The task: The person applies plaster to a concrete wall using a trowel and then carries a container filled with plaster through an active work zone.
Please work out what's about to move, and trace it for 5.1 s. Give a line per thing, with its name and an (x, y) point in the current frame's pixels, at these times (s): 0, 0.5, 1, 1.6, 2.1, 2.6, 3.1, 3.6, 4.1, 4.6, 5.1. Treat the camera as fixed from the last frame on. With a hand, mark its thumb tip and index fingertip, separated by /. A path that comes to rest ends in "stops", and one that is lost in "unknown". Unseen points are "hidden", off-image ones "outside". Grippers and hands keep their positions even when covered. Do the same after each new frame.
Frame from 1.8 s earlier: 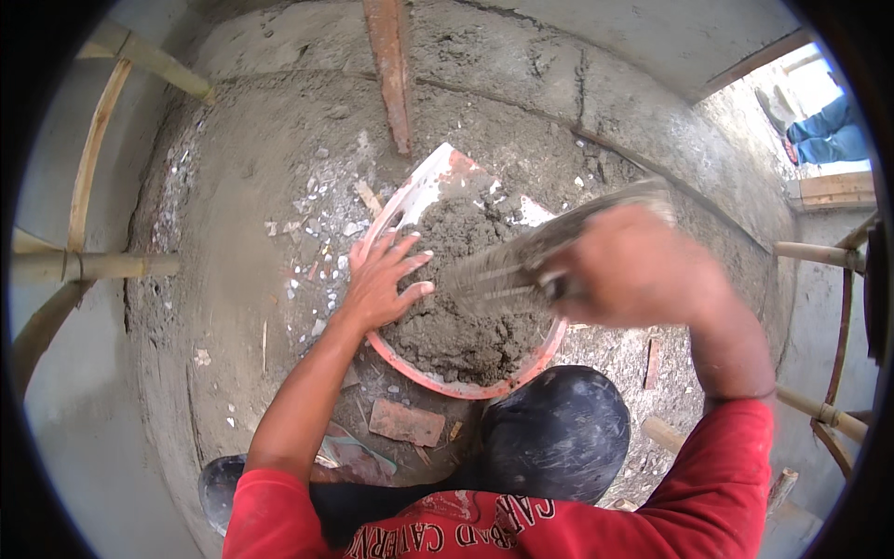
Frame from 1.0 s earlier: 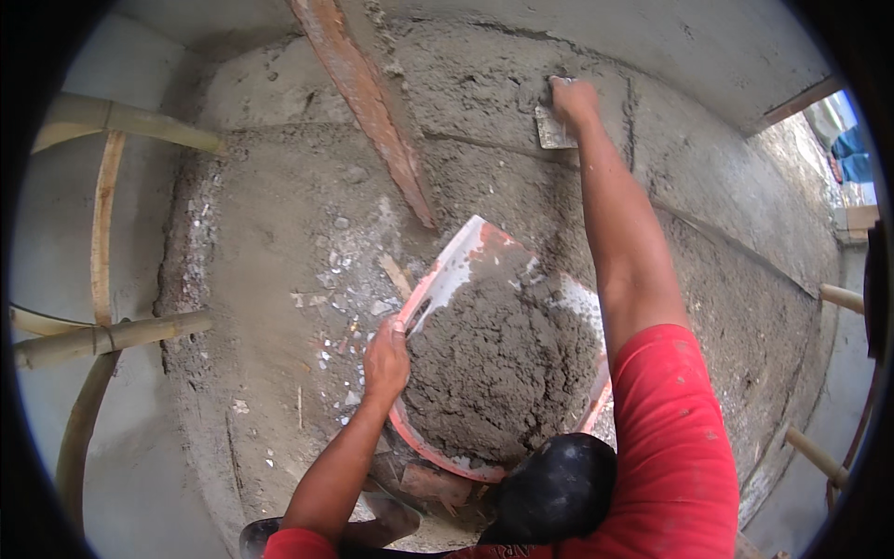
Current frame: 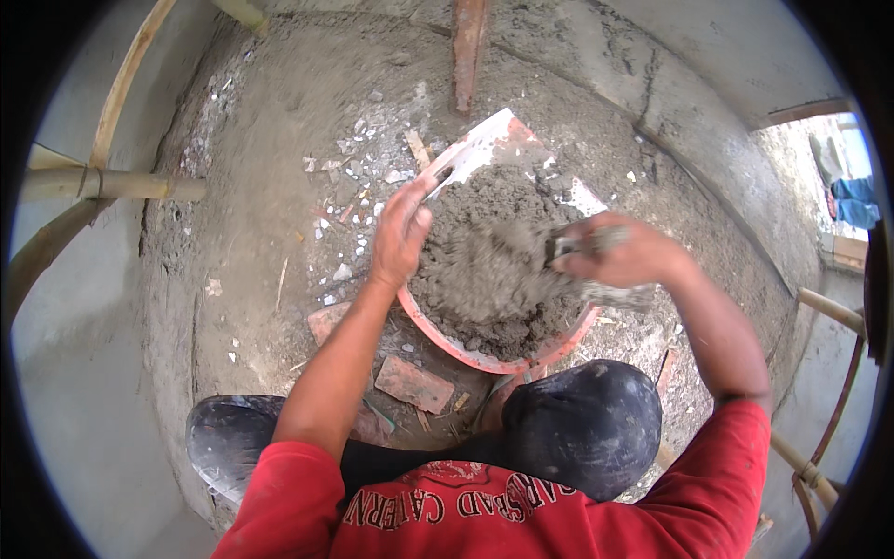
metal plastering trowel: (566, 266) (651, 264) (614, 119) (577, 73) (501, 70) (477, 59) (432, 38) (530, 42) (613, 107) (546, 51) (627, 110)
left hand: (430, 213)/(434, 183) (513, 304)/(522, 283) (412, 210)/(399, 195) (412, 209)/(400, 203) (413, 213)/(400, 204) (417, 215)/(408, 204) (414, 217)/(404, 205) (408, 221)/(396, 210) (406, 225)/(394, 211) (408, 213)/(395, 205) (413, 205)/(402, 196)
right hand: (574, 262)/(572, 253) (656, 284)/(662, 265) (616, 155)/(624, 151) (604, 69)/(605, 73) (510, 50)/(514, 63) (512, 37)/(514, 45) (471, 27)/(482, 30) (535, 19)/(531, 35) (626, 100)/(634, 110) (549, 25)/(567, 39) (635, 125)/(647, 124)

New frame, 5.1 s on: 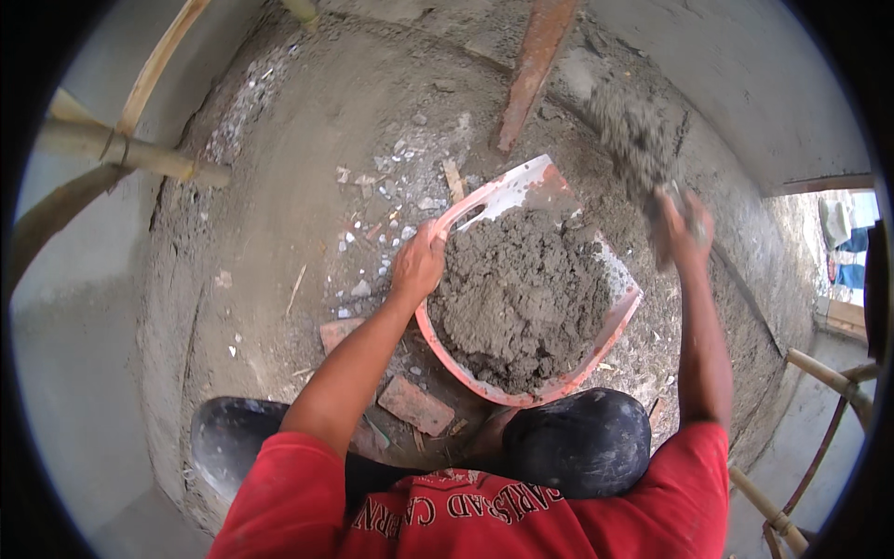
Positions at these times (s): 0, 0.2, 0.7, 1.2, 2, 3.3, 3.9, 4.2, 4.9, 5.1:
metal plastering trowel: (654, 175) (618, 258) (692, 226) (626, 251) (640, 203) (648, 101) (533, 333) (563, 341) (494, 55) (550, 60)
left hand: (441, 235)/(429, 224) (442, 229)/(432, 217) (445, 222)/(440, 208) (502, 221)/(502, 194) (472, 218)/(465, 197) (476, 212)/(464, 199) (467, 215)/(476, 202) (466, 233)/(467, 206) (453, 224)/(457, 203) (461, 224)/(466, 202)
right hand: (660, 191)/(669, 189) (639, 283)/(644, 269) (689, 268)/(702, 235) (619, 311)/(612, 263) (646, 228)/(649, 215) (645, 92)/(659, 91) (587, 337)/(584, 337) (607, 335)/(594, 332) (531, 47)/(546, 40) (587, 61)/(598, 63)

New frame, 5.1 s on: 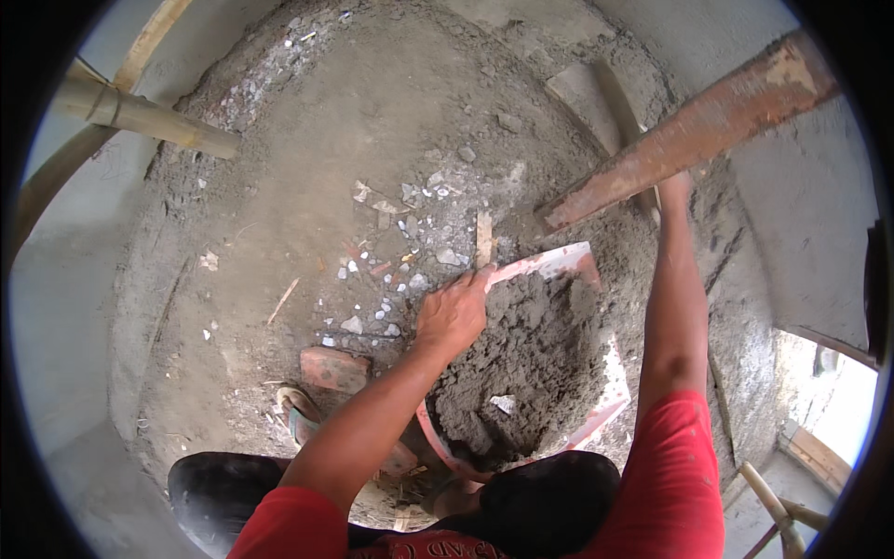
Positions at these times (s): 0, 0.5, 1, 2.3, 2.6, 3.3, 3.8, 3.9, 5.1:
metal plastering trowel: (626, 126) (578, 96) (649, 123) (682, 213) (681, 226) (658, 390) (566, 381) (577, 384) (641, 260)
left hand: (476, 297)/(487, 270) (465, 297)/(476, 268) (474, 298)/(489, 269) (466, 285)/(469, 263) (465, 283)/(468, 262) (475, 268)/(481, 257) (490, 311)/(498, 282) (492, 314)/(501, 285) (482, 398)/(504, 382)
right hand: (666, 145)/(674, 148) (613, 90)/(625, 105) (666, 150)/(681, 140) (700, 208)/(699, 210) (696, 209)/(697, 226) (669, 418)/(677, 401) (582, 413)/(569, 390) (575, 417)/(562, 395) (652, 273)/(653, 267)

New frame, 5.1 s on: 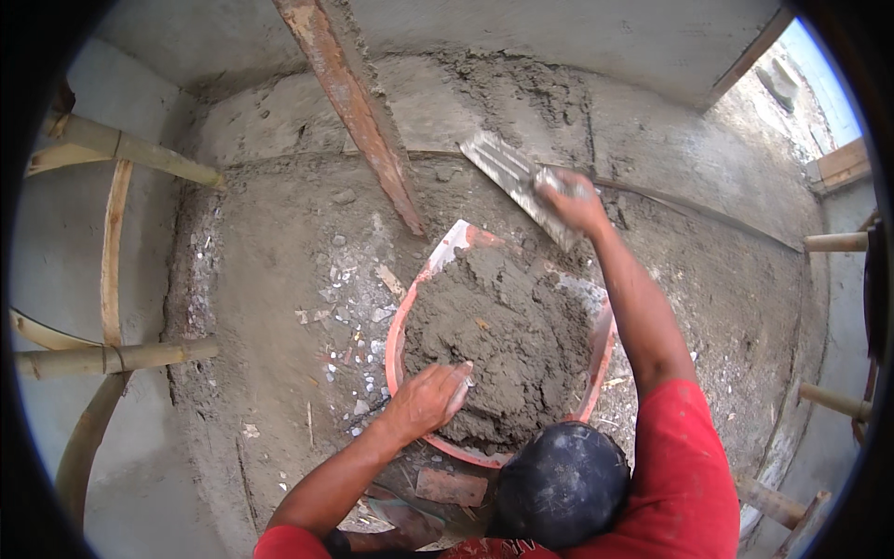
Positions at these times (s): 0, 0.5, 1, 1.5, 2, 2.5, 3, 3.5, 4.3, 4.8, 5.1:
metal plastering trowel: (522, 189) (504, 213) (456, 112) (508, 110) (574, 199) (568, 138) (609, 190) (614, 354) (560, 134) (595, 157) (608, 277)
left hand: (464, 391)/(467, 367) (406, 338)/(393, 332) (406, 342)/(399, 344) (402, 341)/(395, 348) (404, 339)/(396, 347) (400, 340)/(391, 349) (405, 330)/(397, 334) (406, 327)/(404, 324) (408, 339)/(400, 341) (407, 330)/(401, 333) (458, 242)/(461, 213)
right hand: (535, 189)/(543, 183) (528, 199)/(533, 199) (460, 103)/(480, 103) (527, 100)/(529, 124) (578, 193)/(583, 200) (575, 110)/(583, 120) (618, 195)/(622, 194) (606, 396)/(610, 378) (557, 104)/(574, 114) (602, 146)/(600, 151) (626, 323)/(625, 307)

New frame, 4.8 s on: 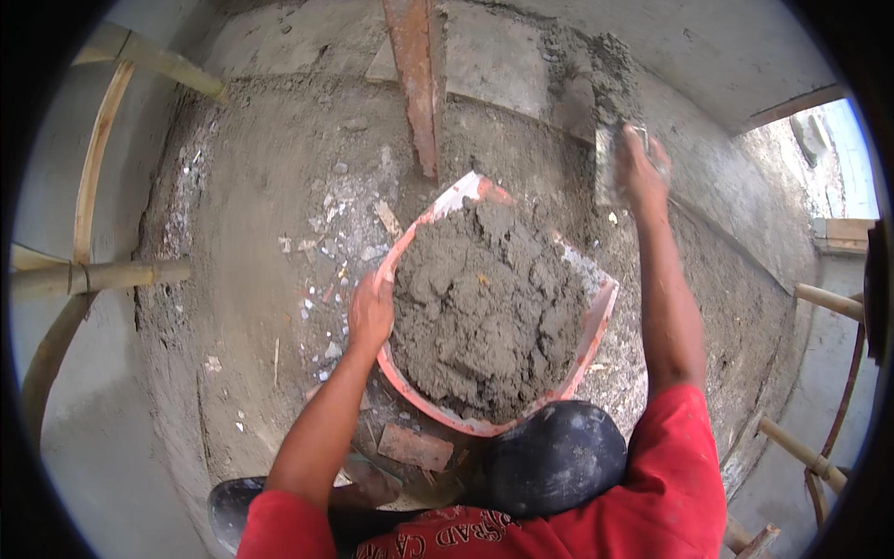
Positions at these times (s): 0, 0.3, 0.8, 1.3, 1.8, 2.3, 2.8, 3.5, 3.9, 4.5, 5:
metal plastering trowel: (617, 140) (616, 258) (593, 256) (556, 78) (580, 158) (579, 105) (640, 164) (566, 210) (583, 88) (587, 114) (596, 298)
left hand: (390, 276)/(381, 278) (462, 191)/(470, 162) (486, 179)/(497, 167) (519, 205)/(524, 178) (510, 206)/(514, 180) (508, 204)/(513, 177) (489, 215)/(487, 200) (396, 274)/(377, 258) (391, 286)/(367, 279) (384, 287)/(365, 282) (396, 270)/(381, 265)
right hand: (628, 131)/(623, 135) (625, 308)/(627, 291) (602, 302)/(615, 280) (569, 67)/(585, 75) (593, 150)/(604, 160) (592, 85)/(602, 99) (658, 177)/(660, 175) (577, 224)/(589, 208) (598, 78)/(595, 96) (596, 106)/(601, 115) (583, 345)/(588, 324)

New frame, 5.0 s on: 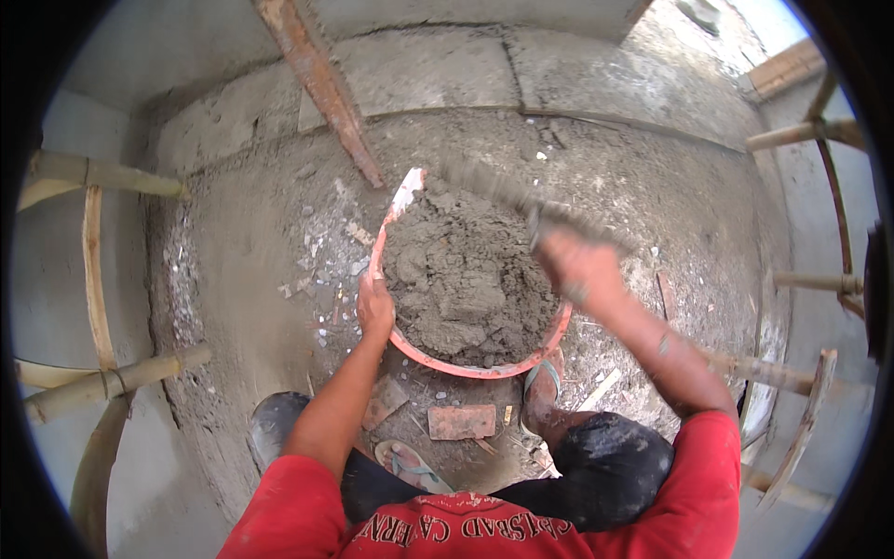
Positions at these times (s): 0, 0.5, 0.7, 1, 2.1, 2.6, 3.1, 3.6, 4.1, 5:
metal plastering trowel: (538, 212) (571, 266) (616, 302) (625, 322) (605, 346) (625, 392) (643, 442) (657, 491) (564, 313) (285, 280)
left hand: (379, 271)/(367, 276) (437, 170)/(419, 157) (463, 193)/(441, 179) (533, 169)/(537, 146) (506, 362)/(524, 342) (375, 273)/(378, 271) (378, 272)/(372, 274) (339, 275)/(335, 268) (415, 430)/(414, 421) (392, 255)/(372, 226)
right hand: (547, 254)/(542, 235) (576, 316)/(588, 289) (617, 331)/(627, 316) (630, 350)/(639, 342) (609, 377)/(624, 365) (491, 533)/(506, 529) outside (635, 521)/(653, 514) (569, 380)/(593, 346) (666, 520)/(664, 505)

